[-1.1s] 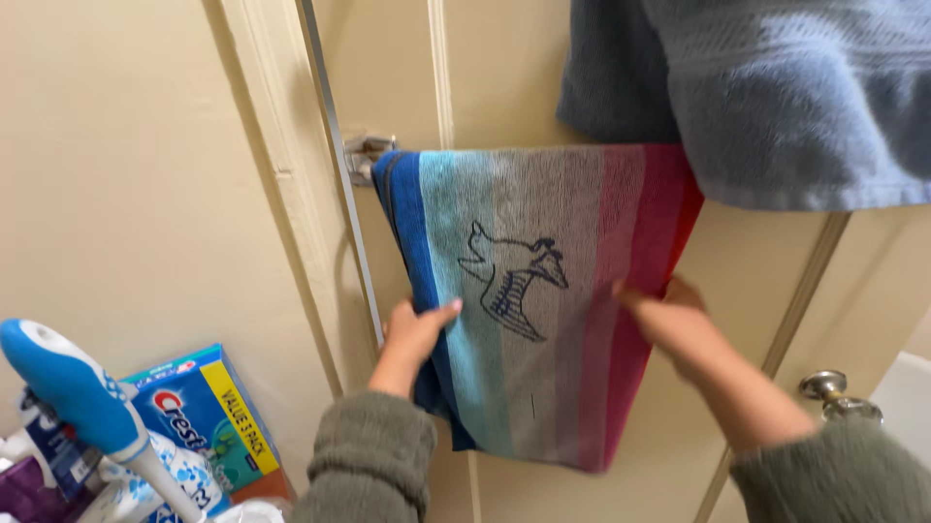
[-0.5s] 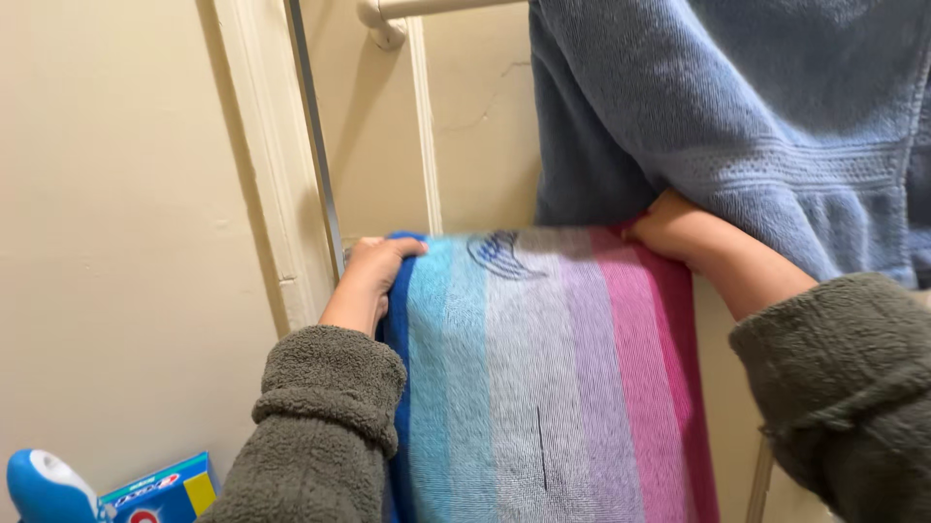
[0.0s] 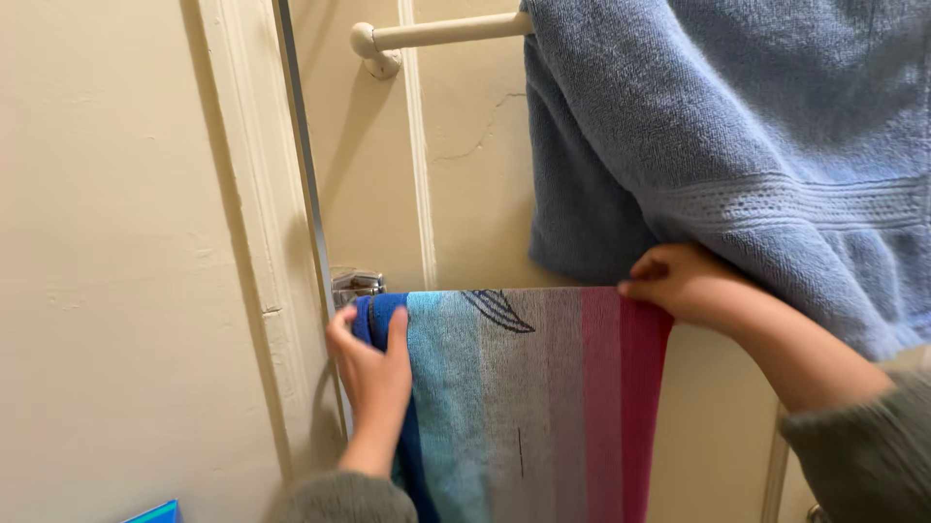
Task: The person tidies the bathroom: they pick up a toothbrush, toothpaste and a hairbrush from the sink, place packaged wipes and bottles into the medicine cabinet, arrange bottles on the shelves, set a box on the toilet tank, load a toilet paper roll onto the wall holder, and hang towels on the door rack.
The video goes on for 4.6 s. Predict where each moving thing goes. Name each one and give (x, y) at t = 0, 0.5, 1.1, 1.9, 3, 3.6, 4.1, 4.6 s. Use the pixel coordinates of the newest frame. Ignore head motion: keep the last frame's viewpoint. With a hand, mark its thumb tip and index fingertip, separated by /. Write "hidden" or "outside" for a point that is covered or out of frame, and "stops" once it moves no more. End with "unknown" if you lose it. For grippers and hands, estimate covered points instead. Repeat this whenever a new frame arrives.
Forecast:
multicolored striped towel: (516, 414) (538, 412) (707, 439) (739, 437) stops
light blue towel: (735, 138) (735, 138) (735, 138) (731, 186) (681, 187) (673, 182) (680, 187) (673, 180)
left hand: (401, 305)/(348, 300) (422, 337)/(403, 339) (589, 341)/(547, 323) (560, 205)/(594, 206) (519, 243)/(504, 214) (538, 244)/(495, 253) (510, 205)/(507, 212) (564, 249)/(527, 257)
right hand: (623, 292)/(635, 280) (678, 320)/(692, 288) (877, 369)/(863, 356) (893, 267)/(849, 270) (819, 260)/(794, 261) (795, 248)/(855, 243) (827, 194)/(852, 180) (811, 213)/(894, 181)

